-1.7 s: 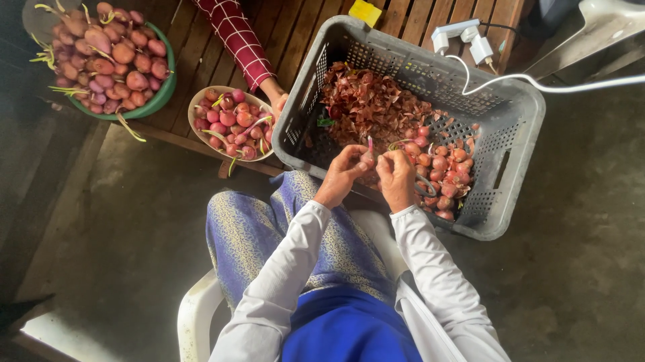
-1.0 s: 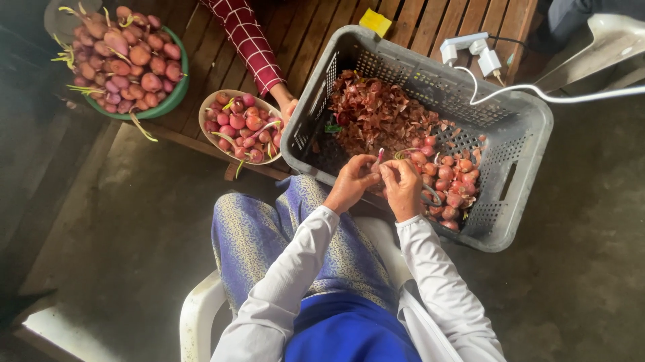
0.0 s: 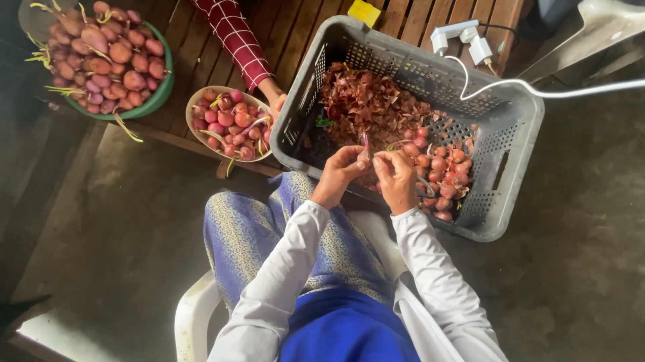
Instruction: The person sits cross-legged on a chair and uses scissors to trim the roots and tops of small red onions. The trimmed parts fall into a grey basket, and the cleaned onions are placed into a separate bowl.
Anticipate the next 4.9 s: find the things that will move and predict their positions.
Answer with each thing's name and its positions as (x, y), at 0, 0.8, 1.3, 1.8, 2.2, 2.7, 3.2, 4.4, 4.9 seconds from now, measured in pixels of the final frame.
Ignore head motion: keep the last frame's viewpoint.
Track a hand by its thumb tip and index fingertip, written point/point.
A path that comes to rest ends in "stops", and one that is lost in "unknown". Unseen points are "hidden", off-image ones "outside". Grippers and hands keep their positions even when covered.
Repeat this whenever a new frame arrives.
left hand: (367, 163)/(366, 149) (377, 173)/(370, 155) (377, 178)/(371, 156) (378, 178)/(373, 156) (379, 179)/(377, 155) (371, 163)/(368, 149) (348, 152)/(346, 141) (371, 169)/(370, 151) (355, 155)/(360, 143)
right hand: (376, 157)/(377, 155) (377, 160)/(378, 161) (374, 164)/(375, 164) (377, 172)/(376, 168) (377, 160)/(377, 159) (370, 168)/(371, 167) (388, 158)/(389, 155) (380, 158)/(382, 159) (372, 162)/(373, 155)

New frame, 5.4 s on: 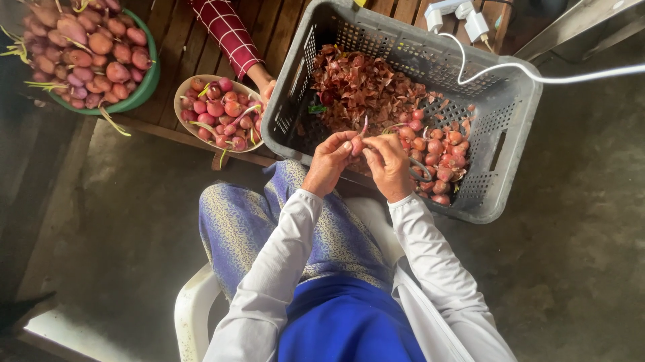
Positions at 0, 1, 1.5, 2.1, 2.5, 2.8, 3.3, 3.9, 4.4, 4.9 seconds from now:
small red onion with a pale sprout: (357, 145) (357, 143) (358, 141) (355, 143) (366, 145) (368, 148) (369, 148) (370, 151) (361, 149) (301, 152)
left hand: (352, 143)/(356, 133) (349, 139)/(353, 131) (349, 141)/(351, 132) (348, 142)/(353, 131) (356, 142)/(357, 139) (363, 146)/(362, 144) (364, 149)/(361, 146) (348, 140)/(350, 143) (359, 143)/(355, 141) (291, 148)/(290, 149)
right hand: (365, 147)/(363, 141) (367, 151)/(370, 151) (359, 148)/(371, 140) (374, 142)/(379, 127) (356, 152)/(366, 137) (364, 155)/(368, 139) (365, 153)/(368, 137) (368, 159)/(367, 140) (361, 156)/(360, 139) (357, 160)/(356, 163)

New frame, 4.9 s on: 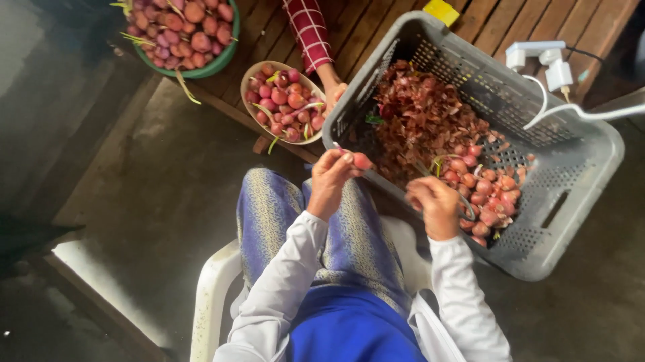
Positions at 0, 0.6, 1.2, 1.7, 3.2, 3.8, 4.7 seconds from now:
small red onion with a pale sprout: (360, 161) (270, 114) hidden hidden hidden hidden hidden
grey-handled metal scissors: (435, 182) (435, 182) (435, 182) (443, 182) (509, 173) (506, 170) (461, 179)
small round red onion: (422, 195) (422, 195) (422, 195) hidden hidden (428, 161) (424, 136)
left hand: (352, 155)/(350, 155) (273, 111)/(261, 102) (310, 183)/(305, 172) (319, 193)/(317, 188) (413, 200)/(411, 204) (439, 175)/(439, 164) (419, 134)/(436, 137)
right hand: (411, 182)/(410, 185) (440, 201)/(439, 203) (437, 193)/(438, 199) (435, 186)/(436, 185) (518, 219)/(548, 192) (499, 213)/(532, 189) (451, 221)/(493, 197)

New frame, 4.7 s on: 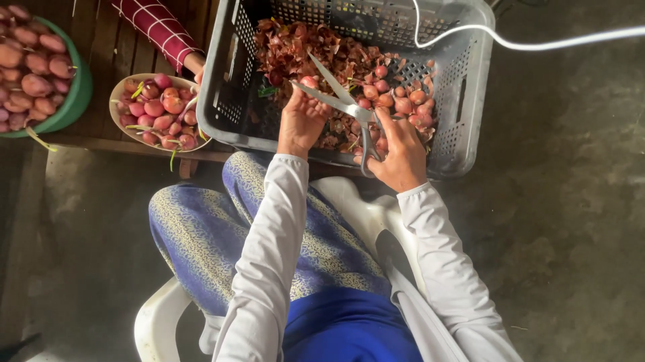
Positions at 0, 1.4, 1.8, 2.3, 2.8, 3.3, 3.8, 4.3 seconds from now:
grey-handled metal scissors: (354, 110) (333, 113) (330, 114) (325, 108) stops
left hand: (294, 82)/(315, 80) (293, 88)/(297, 77) (294, 86)/(301, 79) (299, 88)/(304, 80) (299, 87)/(303, 79) (299, 88)/(302, 80) (295, 88)/(302, 83) (294, 85)/(301, 86)
right hand: (358, 154)/(378, 111) (330, 159)/(349, 115) (331, 160)/(346, 114) (331, 158)/(346, 113) (333, 157)/(347, 114) (332, 158)/(346, 115) (328, 163)/(340, 118) (341, 153)/(346, 113)

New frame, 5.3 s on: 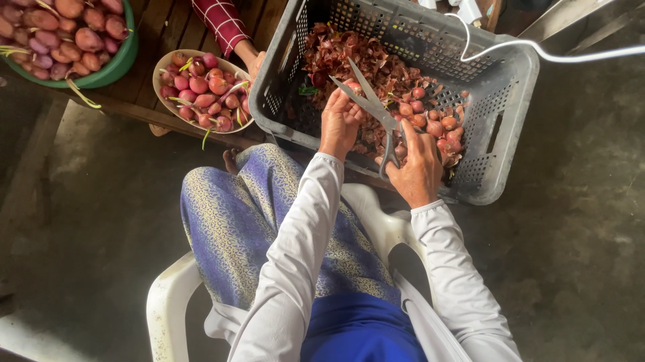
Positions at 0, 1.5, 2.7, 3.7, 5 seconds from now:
small round red onion: (351, 87) (350, 91) (353, 92) (348, 103) (340, 102)
left hand: (347, 88)/(351, 81) (347, 87)/(353, 86) (352, 88)/(358, 88) (343, 101)/(349, 94) (335, 100)/(336, 92)

